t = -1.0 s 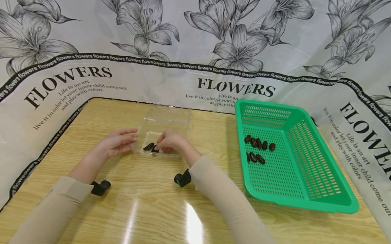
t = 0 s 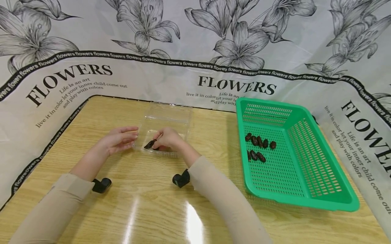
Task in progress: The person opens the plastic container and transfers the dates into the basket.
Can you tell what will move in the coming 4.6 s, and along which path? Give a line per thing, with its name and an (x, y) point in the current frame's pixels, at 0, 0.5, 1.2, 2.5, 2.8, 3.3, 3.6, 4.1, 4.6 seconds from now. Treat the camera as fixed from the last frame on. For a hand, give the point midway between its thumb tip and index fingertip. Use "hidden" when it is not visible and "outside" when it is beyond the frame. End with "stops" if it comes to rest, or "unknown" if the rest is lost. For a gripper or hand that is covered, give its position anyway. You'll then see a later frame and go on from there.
dark brown date: (159, 137) (161, 132) (196, 116) (265, 149) (270, 155) (269, 159) stops
right hand: (160, 144) (165, 130) (201, 113) (269, 146) (272, 153) (270, 156) (271, 155) (270, 150) (260, 131)

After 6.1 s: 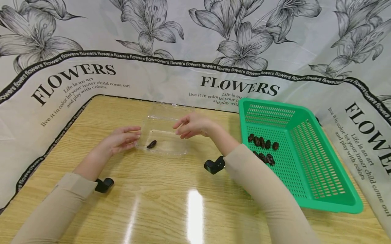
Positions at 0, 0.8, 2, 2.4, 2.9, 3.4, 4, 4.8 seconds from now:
dark brown date: (152, 144) (152, 144) (147, 145) (152, 132) (167, 115) (213, 110) (265, 135) (280, 158)
right hand: (181, 131) (163, 140) (151, 140) (157, 128) (172, 111) (218, 106) (267, 132) (282, 154)

